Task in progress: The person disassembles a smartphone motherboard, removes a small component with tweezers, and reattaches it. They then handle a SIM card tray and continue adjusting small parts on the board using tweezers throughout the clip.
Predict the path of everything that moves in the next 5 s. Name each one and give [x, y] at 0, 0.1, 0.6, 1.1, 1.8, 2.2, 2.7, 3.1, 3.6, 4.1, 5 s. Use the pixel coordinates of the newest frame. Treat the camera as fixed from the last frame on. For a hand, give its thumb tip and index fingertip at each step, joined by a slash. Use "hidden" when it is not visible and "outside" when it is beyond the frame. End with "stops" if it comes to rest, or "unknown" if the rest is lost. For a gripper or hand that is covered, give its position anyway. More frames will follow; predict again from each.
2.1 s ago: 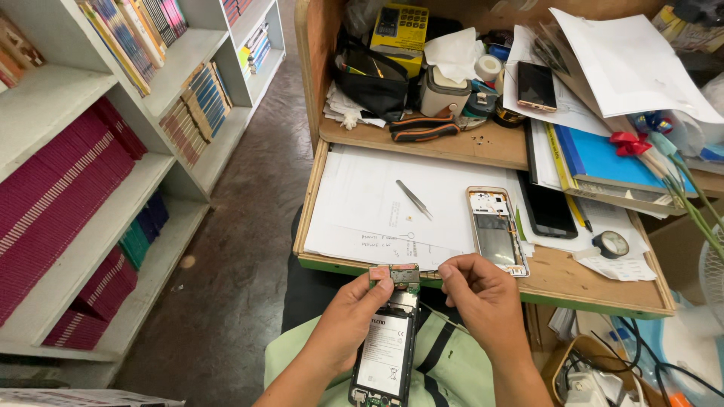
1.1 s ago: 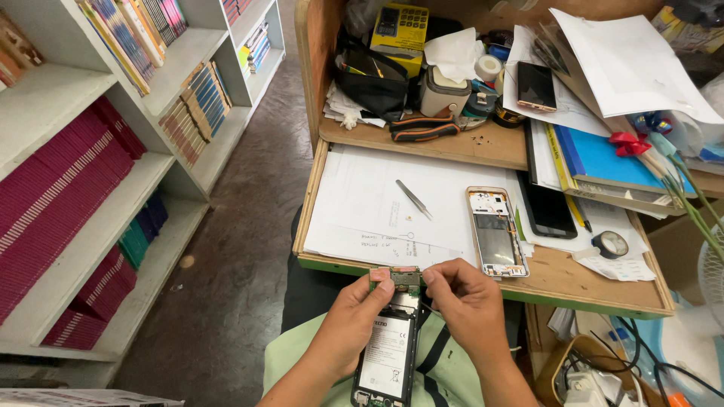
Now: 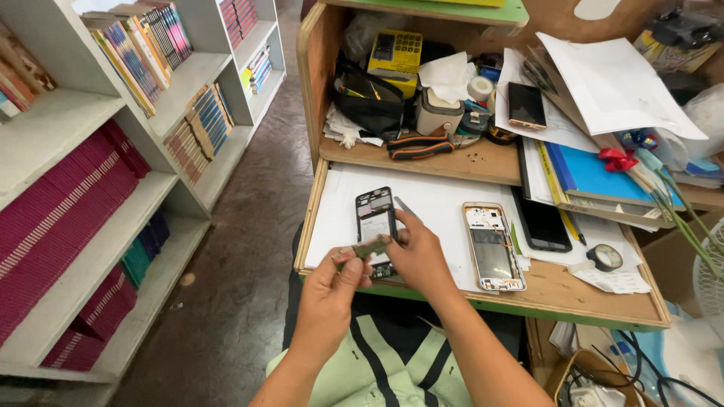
black phone chassis with white-labelled battery: [377, 232] [371, 226] [361, 230] stops
small green phone motherboard: [364, 249] [375, 256] [398, 263] [395, 261] [388, 263] [385, 264] [376, 263] [373, 268] [369, 271] [380, 277] [379, 279]
metal tweezers: [406, 210] [406, 210] [406, 210] [406, 210] [406, 210] [406, 210] [406, 210] [412, 216] [418, 211] [459, 263] [453, 275]
left hand: [353, 259]/[364, 254] [364, 262]/[373, 257] [399, 276]/[396, 259] [407, 264]/[403, 252] [409, 269]/[397, 254] [404, 271]/[393, 236] [400, 266]/[396, 256] [398, 274]/[394, 264] [391, 279]/[383, 266] [405, 284]/[401, 275] [403, 284]/[398, 275]
right hand: [382, 239]/[385, 217] [375, 231]/[386, 208] [432, 270]/[434, 253] [427, 271]/[431, 258] [421, 277]/[420, 265] [418, 274]/[415, 263] [427, 259]/[427, 249] [425, 223]/[421, 212] [423, 222]/[421, 202] [450, 267]/[452, 260] [436, 276]/[441, 270]

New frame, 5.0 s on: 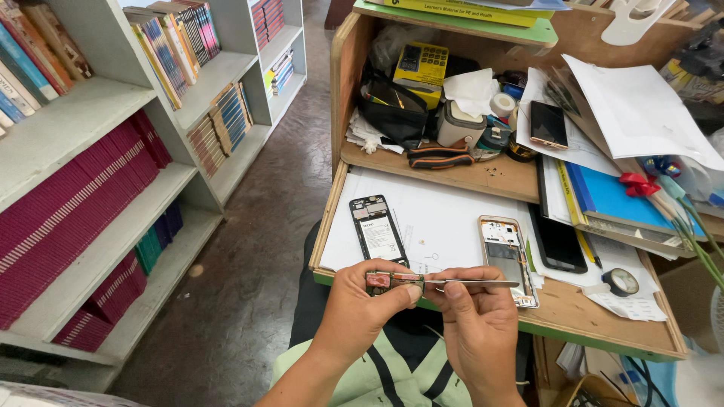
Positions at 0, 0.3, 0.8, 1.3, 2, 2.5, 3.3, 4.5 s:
metal tweezers: [471, 283] [470, 282] [472, 284] [469, 284] [470, 284] [473, 285] [490, 288] [446, 298]
right hand: [452, 283]/[457, 278] [451, 284]/[458, 278] [452, 285]/[458, 280] [448, 286]/[458, 280] [446, 286]/[455, 281] [451, 287]/[457, 281] [473, 286]/[458, 284] [430, 295]/[427, 297]

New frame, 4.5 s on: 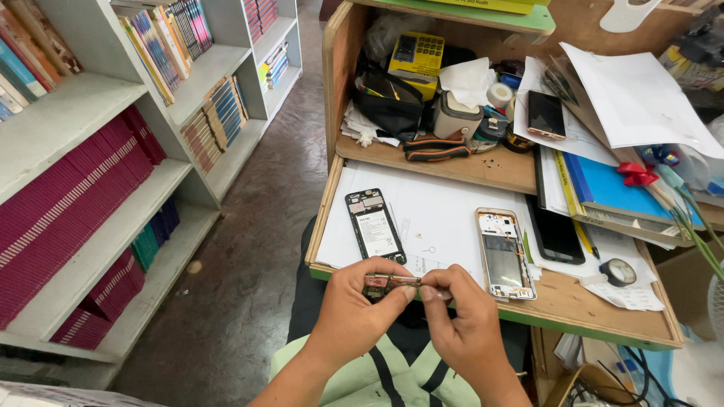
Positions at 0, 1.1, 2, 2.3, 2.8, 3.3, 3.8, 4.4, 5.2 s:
metal tweezers: [442, 293] [448, 293] [463, 308] [464, 308] [463, 308] [455, 311] [484, 266] [481, 270] [474, 273]
left hand: [409, 288]/[411, 283] [412, 287]/[412, 280] [401, 276]/[405, 265] [400, 276]/[409, 266] [401, 274]/[407, 264] [403, 275]/[409, 265] [404, 277]/[412, 266] stops
right hand: [426, 290]/[423, 292] [429, 285]/[427, 294] [434, 286]/[429, 270] [435, 286]/[432, 271] [431, 291]/[431, 269] [423, 295]/[426, 271] [476, 272]/[457, 269] [460, 278]/[466, 263] [454, 278]/[460, 267]

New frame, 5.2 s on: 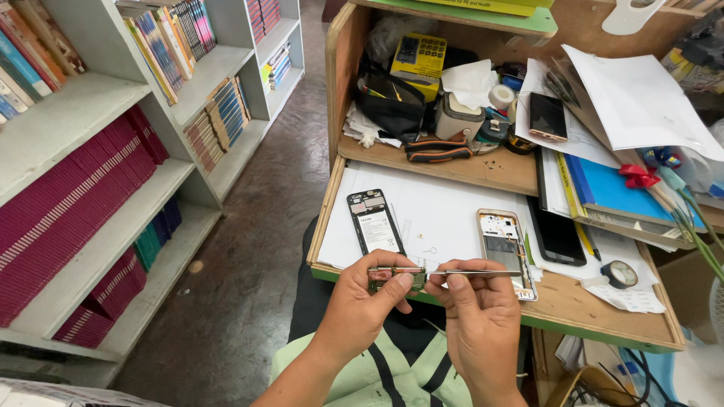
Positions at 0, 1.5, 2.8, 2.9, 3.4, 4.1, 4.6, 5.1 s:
small green phone motherboard: [397, 277] [403, 276] [405, 272] [408, 273] [408, 271] [410, 272] [413, 272] [408, 270]
metal tweezers: [475, 272] [462, 282] [480, 288] [484, 288] [494, 293] [480, 300] [483, 292] [489, 293]
right hand: [456, 277]/[461, 266] [439, 280]/[434, 269] [444, 280]/[441, 268] [448, 279]/[444, 270] [456, 276]/[454, 266] [443, 278]/[439, 267] [458, 276]/[443, 263] [453, 277]/[452, 253]

